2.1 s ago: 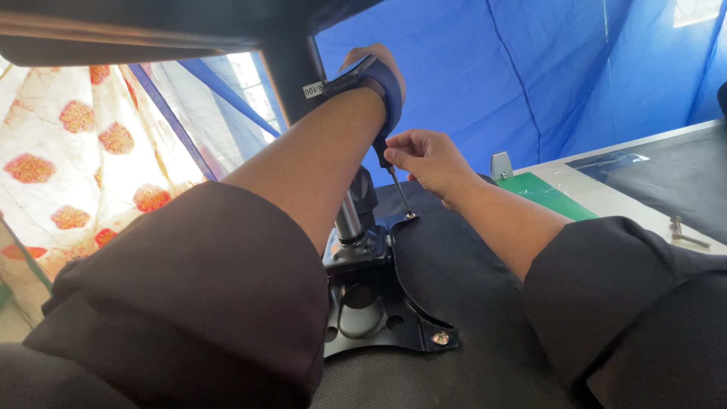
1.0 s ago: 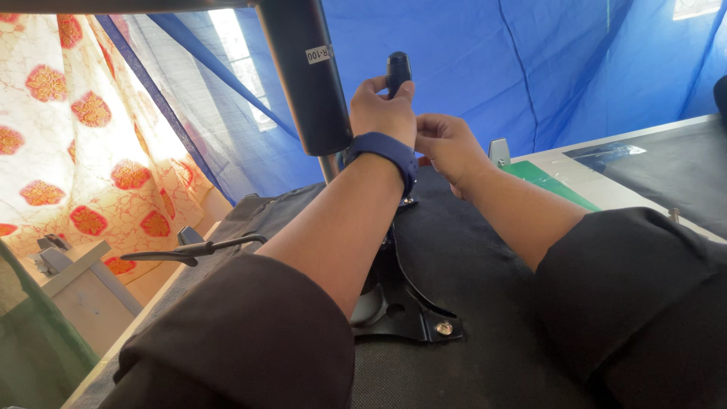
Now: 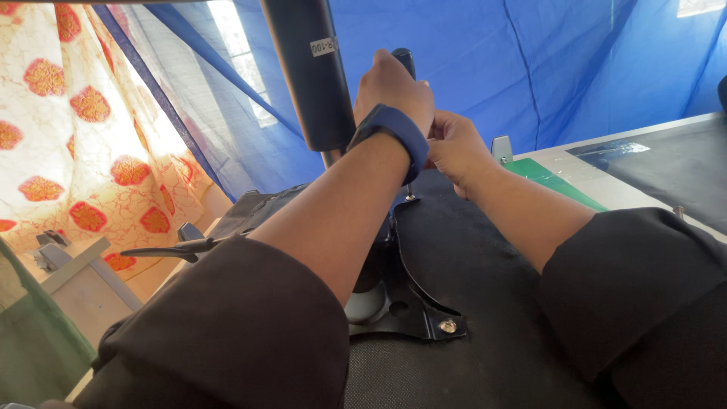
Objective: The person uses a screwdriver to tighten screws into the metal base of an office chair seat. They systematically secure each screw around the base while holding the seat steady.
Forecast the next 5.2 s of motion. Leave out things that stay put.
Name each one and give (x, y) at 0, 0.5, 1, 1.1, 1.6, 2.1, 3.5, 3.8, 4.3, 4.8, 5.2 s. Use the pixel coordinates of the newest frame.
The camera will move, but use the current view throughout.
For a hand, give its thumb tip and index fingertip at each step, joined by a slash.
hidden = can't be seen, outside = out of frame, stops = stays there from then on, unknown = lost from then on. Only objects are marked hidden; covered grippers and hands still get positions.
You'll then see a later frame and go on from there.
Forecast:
black-handled screwdriver: (406, 114) (408, 140) (401, 147) (403, 151) (404, 157) (402, 159) (400, 160) (400, 163) (401, 171) (407, 178) (398, 111)
left hand: (418, 85)/(391, 77) (426, 61)/(387, 63) (402, 58)/(394, 66) (396, 62)/(391, 68) (406, 64)/(375, 52) (391, 60)/(376, 40) (393, 66)/(387, 44) (389, 72)/(377, 49) (393, 78)/(367, 37) (397, 85)/(367, 35) (402, 83)/(362, 36)
right hand: (407, 143)/(406, 131) (410, 145)/(408, 134) (396, 145)/(401, 136) (395, 146)/(398, 137) (402, 143)/(395, 131) (399, 134)/(399, 128) (401, 133)/(395, 124) (394, 138)/(397, 129) (403, 135)/(405, 134) (393, 128)/(400, 119) (403, 123)/(411, 118)

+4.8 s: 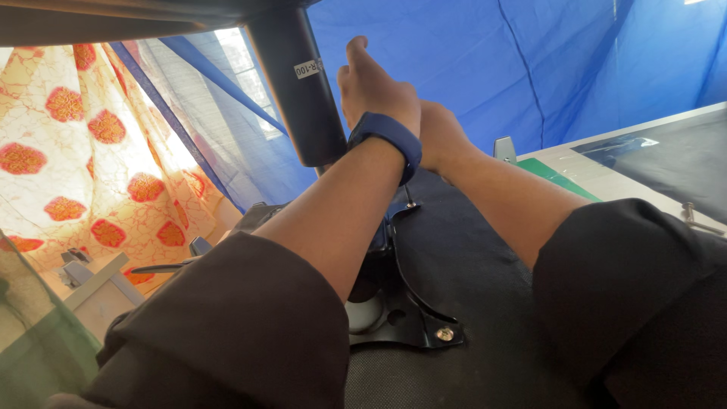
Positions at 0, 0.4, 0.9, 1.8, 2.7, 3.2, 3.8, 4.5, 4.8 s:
black-handled screwdriver: (406, 184) (393, 118) (395, 109) (389, 64) (276, 153) (290, 145) (293, 143) (288, 142) (287, 146)
left hand: (389, 93)/(356, 45) (394, 90)/(351, 47) (427, 92)/(371, 35) (248, 167)/(273, 171) (292, 196)/(297, 191) (308, 177)/(319, 180) (319, 195)/(327, 202) (319, 194)/(318, 200) (309, 180)/(306, 183)
right hand: (389, 135)/(396, 125) (399, 128)/(407, 124) (404, 122)/(409, 119) (377, 80)/(387, 80) (267, 162)/(267, 145) (276, 143)/(279, 139) (278, 138)/(281, 137) (276, 146)/(283, 129) (269, 151)/(278, 126)

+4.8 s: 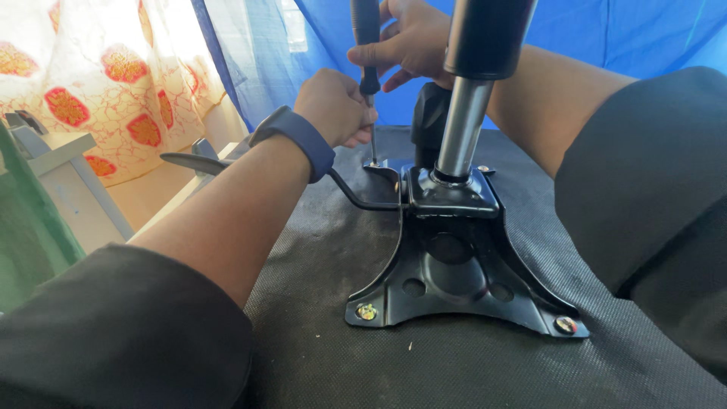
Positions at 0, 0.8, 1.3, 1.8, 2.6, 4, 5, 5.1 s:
black-handled screwdriver: (368, 61) (372, 64) (379, 58) (377, 59) (362, 58) (525, 56) (446, 189) (422, 199)
left hand: (376, 112)/(369, 115) (375, 111)/(378, 119) (386, 125)/(374, 124) (380, 127)/(375, 127) (378, 121)/(374, 127) (365, 136)/(391, 97) (413, 334)/(408, 302) (408, 346)/(397, 320)
right hand: (352, 57)/(364, 32) (370, 25)/(373, 9) (366, 33)/outside (374, 18)/(378, 2) (361, 18)/outside (543, 50)/outside (486, 55)/(448, 52) (442, 84)/(405, 72)

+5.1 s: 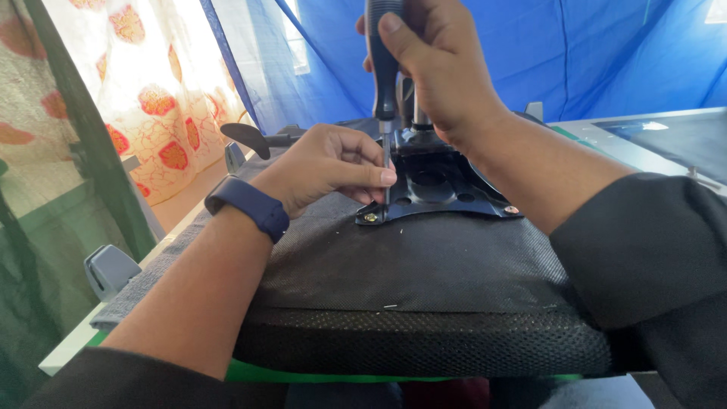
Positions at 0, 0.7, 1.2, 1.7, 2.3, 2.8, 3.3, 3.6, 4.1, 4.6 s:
black-handled screwdriver: (385, 82) (371, 90) (364, 93) (364, 92) (355, 92) (346, 92) (353, 92) (356, 88) (364, 90) (368, 89)
left hand: (390, 174)/(385, 172) (377, 176)/(372, 172) (374, 174)/(371, 166) (374, 171)/(373, 159) (371, 159)/(374, 163) (365, 160)/(366, 154) (367, 156)/(369, 157) (371, 157)/(372, 164) (380, 177)/(380, 175) (384, 174)/(386, 170)
right hand: (383, 17)/(368, 17) (372, 28)/(358, 31) (346, 59)/(355, 35) (331, 72)/(361, 7) (320, 79)/(345, 41) (334, 101)/(340, 56) (339, 103)/(334, 82) (344, 114)/(357, 90) (354, 90)/(345, 74) (356, 100)/(365, 83)

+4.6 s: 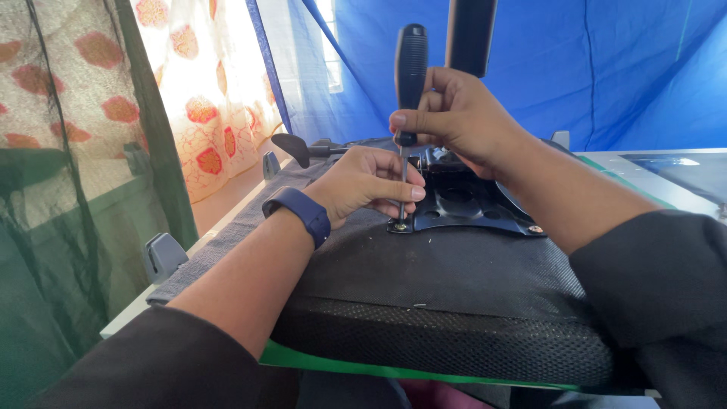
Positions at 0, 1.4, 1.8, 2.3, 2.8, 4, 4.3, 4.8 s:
black-handled screwdriver: (409, 109) (497, 86) (543, 82) (546, 96) (537, 98) (545, 102) (563, 108) (570, 103)
left hand: (418, 189)/(418, 185) (512, 191)/(505, 186) (524, 185)/(514, 180) (553, 228)/(541, 213) (529, 232)/(523, 214) (532, 238)/(523, 220) (527, 241)/(515, 225) (522, 237)/(533, 223)
right hand: (397, 118)/(406, 103) (487, 86)/(492, 64) (533, 75)/(539, 69) (544, 87)/(531, 91) (556, 70)/(520, 84) (559, 61)/(531, 77) (557, 79)/(558, 88) (552, 73)/(557, 93)

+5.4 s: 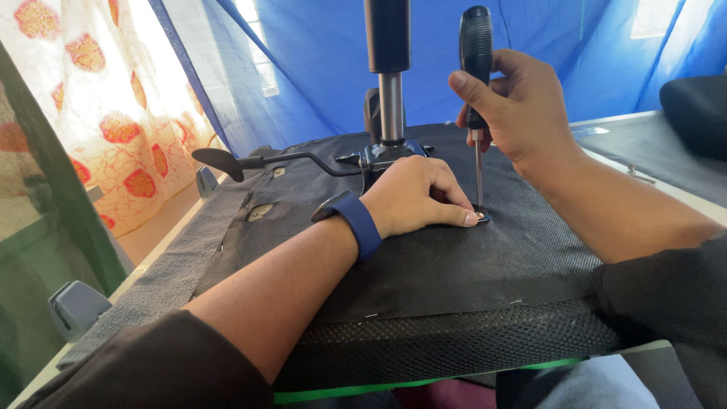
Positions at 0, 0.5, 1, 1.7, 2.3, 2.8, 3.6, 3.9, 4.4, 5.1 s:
black-handled screwdriver: (477, 100) (481, 91) (469, 91) (473, 97) (496, 95) (473, 94) (478, 95) (484, 96) (474, 94) (564, 107)
left hand: (472, 222)/(468, 213) (476, 220)/(471, 211) (488, 217)/(464, 208) (487, 197)/(489, 184) (483, 188)/(472, 179) (484, 182)/(477, 171) (482, 176)/(490, 177) (488, 173)/(489, 175) (486, 177)/(486, 185) (311, 182)/(317, 175)
right hand: (453, 78)/(462, 81) (456, 74)/(467, 74) (438, 83)/(454, 75) (481, 68)/(460, 64) (470, 69)/(463, 81) (461, 99)/(463, 66) (464, 121)/(457, 85) (460, 119)/(465, 87) (468, 103)/(455, 103) (557, 82)/(547, 102)

